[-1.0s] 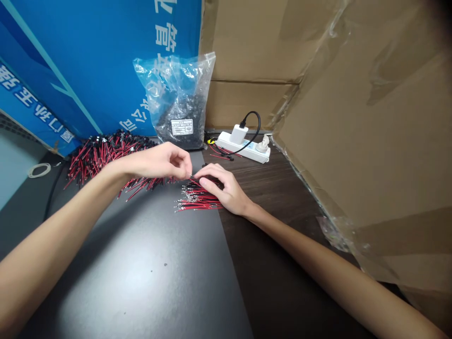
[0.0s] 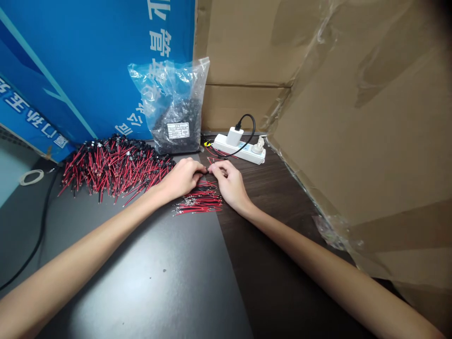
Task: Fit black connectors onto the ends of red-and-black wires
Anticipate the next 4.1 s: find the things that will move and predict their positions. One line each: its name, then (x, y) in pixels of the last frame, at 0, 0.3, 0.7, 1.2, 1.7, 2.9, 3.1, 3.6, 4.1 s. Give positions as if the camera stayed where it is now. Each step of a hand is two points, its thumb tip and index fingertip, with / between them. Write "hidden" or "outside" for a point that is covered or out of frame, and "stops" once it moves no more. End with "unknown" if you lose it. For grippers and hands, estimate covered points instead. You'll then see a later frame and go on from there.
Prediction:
small black connector: (206, 170) (195, 178) (195, 169) (195, 162) (197, 166) stops
short black wire: hidden (202, 178) (202, 168) stops
left hand: (198, 175)/(208, 174) (191, 181)/(194, 180) (196, 174)/(196, 171) (196, 166)/(198, 160) (198, 169)/(199, 163) (199, 167)/(201, 163) (200, 169)/(201, 163) (201, 170)/(194, 165) (201, 171)/(195, 166)
right hand: (211, 164)/(209, 171) (204, 170)/(201, 177) (202, 171)/(202, 174) (202, 170)/(203, 173) (203, 172)/(197, 178) (202, 171)/(200, 174) stops

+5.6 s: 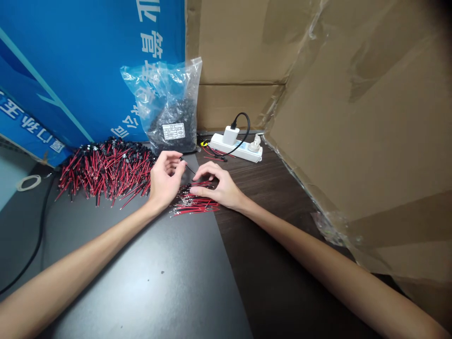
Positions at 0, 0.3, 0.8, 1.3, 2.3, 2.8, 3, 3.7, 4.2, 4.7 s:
small black connector: (182, 158) (181, 157) (179, 157) (193, 166) (199, 171) (197, 173) (197, 173) (198, 175) (195, 172) (195, 172)
short black wire: (190, 169) (190, 171) (188, 169) (199, 174) (203, 175) hidden hidden hidden (202, 174) (201, 175)
short red wire: hidden hidden (201, 198) (203, 172) stops
left hand: (187, 163)/(182, 157) (184, 161)/(180, 155) (183, 160)/(179, 155) (197, 169)/(191, 165) (201, 175)/(196, 173) (199, 177)/(197, 173) (200, 179)/(197, 174) (198, 179)/(198, 176) (197, 176)/(195, 171) (197, 177)/(196, 172)
right hand: (189, 191)/(195, 181) (200, 216)/(197, 195) (197, 203)/(203, 199) (203, 169)/(213, 163) (202, 173)/(202, 176) (200, 176)/(201, 179) (200, 175)/(201, 179) (199, 177)/(201, 182) (208, 165)/(210, 171) (206, 171)/(207, 175)

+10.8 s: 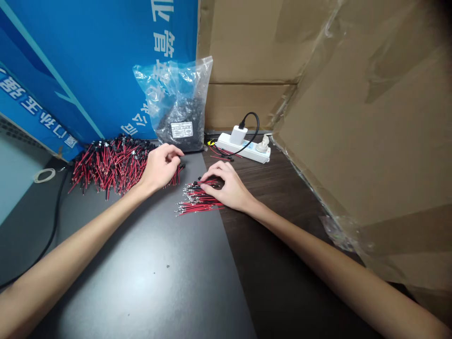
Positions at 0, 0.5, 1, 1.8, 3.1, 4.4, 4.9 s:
small black connector: (196, 183) (196, 180) (195, 180) (192, 165) stops
short black wire: hidden hidden hidden (198, 185) (201, 171) (198, 187) (201, 183)
left hand: (176, 159)/(182, 158) (194, 177)/(194, 179) (196, 182)/(194, 183) (195, 168)/(191, 166) (194, 170)/(197, 166) stops
right hand: (202, 184)/(202, 183) (202, 184)/(203, 187) (205, 177)/(203, 181) (199, 185)/(200, 188) (205, 175)/(202, 176) (198, 188)/(200, 189) (201, 182)/(203, 187)

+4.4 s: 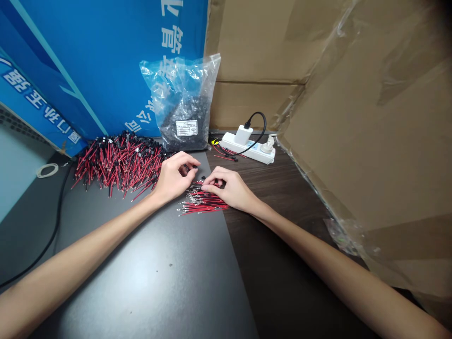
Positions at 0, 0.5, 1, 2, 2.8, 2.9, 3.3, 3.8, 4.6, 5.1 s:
small black connector: (196, 167) (196, 166) (197, 167) (205, 169) (206, 171) (206, 171) (206, 171) (200, 166) stops
short black wire: (201, 186) (204, 182) (206, 178) (211, 172) stops
left hand: (196, 169)/(200, 167) (196, 168)/(200, 167) (196, 169)/(201, 168) (203, 172)/(207, 169) (209, 178)/(207, 164) (209, 178)/(207, 164) (209, 177)/(205, 163) (205, 172)/(198, 159) stops
right hand: (202, 187)/(203, 188) (204, 181)/(206, 186) (206, 177)/(208, 182) (209, 173)/(211, 177) stops

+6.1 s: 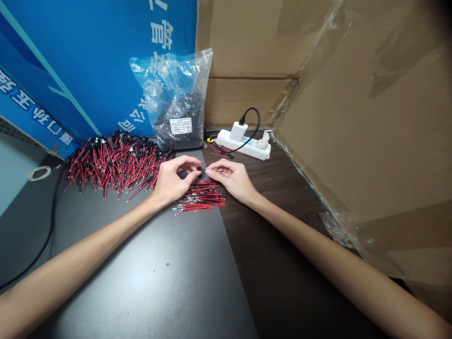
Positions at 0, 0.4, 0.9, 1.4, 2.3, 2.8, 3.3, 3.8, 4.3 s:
small black connector: (199, 169) (202, 171) (203, 173) (203, 174) (189, 157) (199, 165) (201, 168) stops
left hand: (200, 172)/(202, 166) (201, 172)/(204, 171) (202, 175)/(205, 174) (202, 177)/(206, 175) (190, 160)/(190, 156) (197, 167)/(201, 165) (200, 170)/(203, 167) (201, 171)/(203, 168) (205, 174)/(203, 169)
right hand: (204, 173)/(206, 172) (204, 173)/(205, 173) (204, 175)/(205, 177) (204, 177)/(205, 179) (204, 180)/(202, 171) (207, 170)/(207, 162) stops

